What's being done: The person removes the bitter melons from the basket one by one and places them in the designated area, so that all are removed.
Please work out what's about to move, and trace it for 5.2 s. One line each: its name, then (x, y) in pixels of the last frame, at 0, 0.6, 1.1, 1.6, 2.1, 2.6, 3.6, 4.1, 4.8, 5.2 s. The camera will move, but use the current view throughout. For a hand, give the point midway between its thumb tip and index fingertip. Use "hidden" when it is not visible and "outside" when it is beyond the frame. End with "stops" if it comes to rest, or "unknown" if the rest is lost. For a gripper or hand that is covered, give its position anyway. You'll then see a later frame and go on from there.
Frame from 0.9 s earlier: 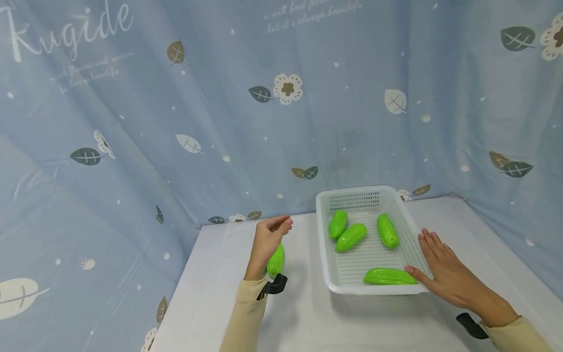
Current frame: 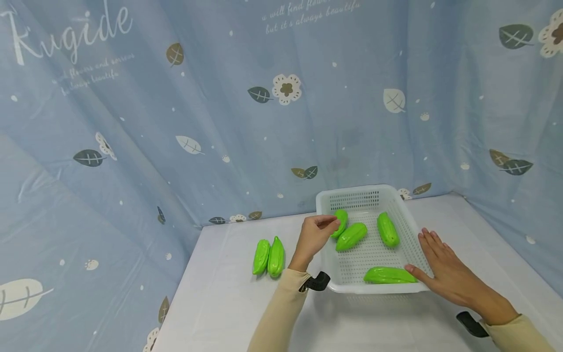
left hand: (338, 221) (349, 218) (352, 222) (353, 227) (353, 232) (352, 236) (353, 242) (354, 234) stops

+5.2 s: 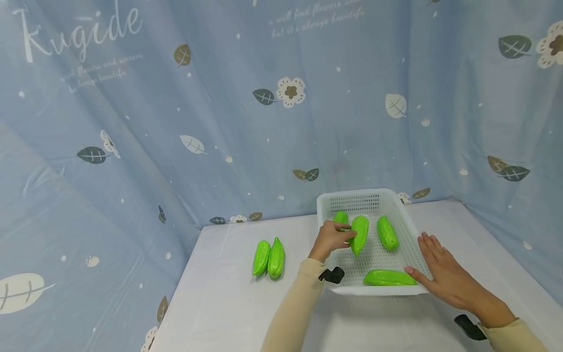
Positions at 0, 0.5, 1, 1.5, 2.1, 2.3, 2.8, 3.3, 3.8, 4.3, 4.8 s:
green bitter melon: (359, 235) (352, 231) (340, 224) (323, 222) (301, 219) (296, 220) (279, 219) (259, 224) (249, 232) (244, 239) (244, 245)
left hand: (355, 232) (346, 229) (334, 223) (315, 221) (293, 219) (287, 219) (269, 221) (250, 227) (238, 233) (233, 240) (233, 246)

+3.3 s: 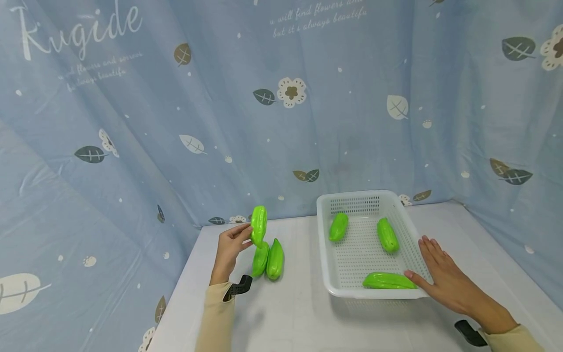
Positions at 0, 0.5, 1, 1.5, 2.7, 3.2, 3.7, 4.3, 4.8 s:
green bitter melon: (259, 225) (248, 233) (243, 239) (243, 246) (244, 253) (246, 255) stops
left hand: (249, 227) (237, 234) (232, 241) (232, 247) (234, 255) stops

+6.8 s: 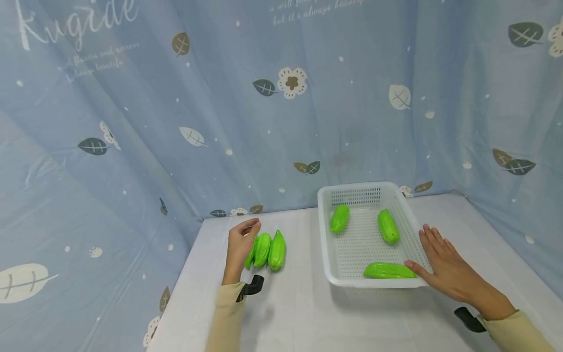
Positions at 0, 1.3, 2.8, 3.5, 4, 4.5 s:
left hand: (256, 223) (311, 200) (343, 210) (346, 220) stops

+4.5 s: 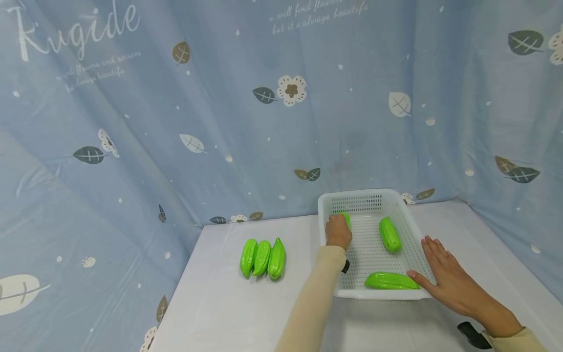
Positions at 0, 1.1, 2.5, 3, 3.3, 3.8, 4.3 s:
green bitter melon: (346, 221) (351, 225) (360, 225) (357, 225) (354, 224) (347, 224) (332, 226)
left hand: (345, 230) (350, 234) (358, 225) (354, 225) (350, 224) (342, 224) (327, 227)

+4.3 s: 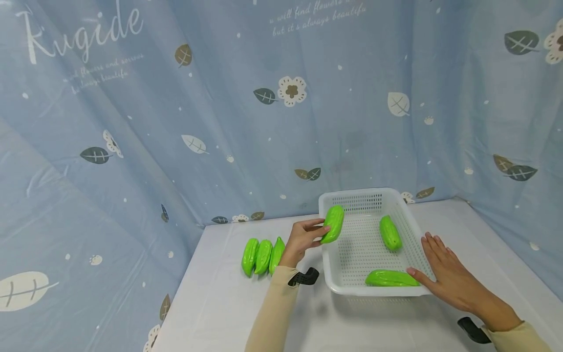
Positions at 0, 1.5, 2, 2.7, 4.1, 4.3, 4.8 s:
green bitter melon: (333, 224) (287, 229) (277, 229) (261, 230) (233, 242) (233, 245) (233, 250)
left hand: (327, 225) (280, 232) (268, 233) (251, 235) (223, 248) (223, 250) (223, 254)

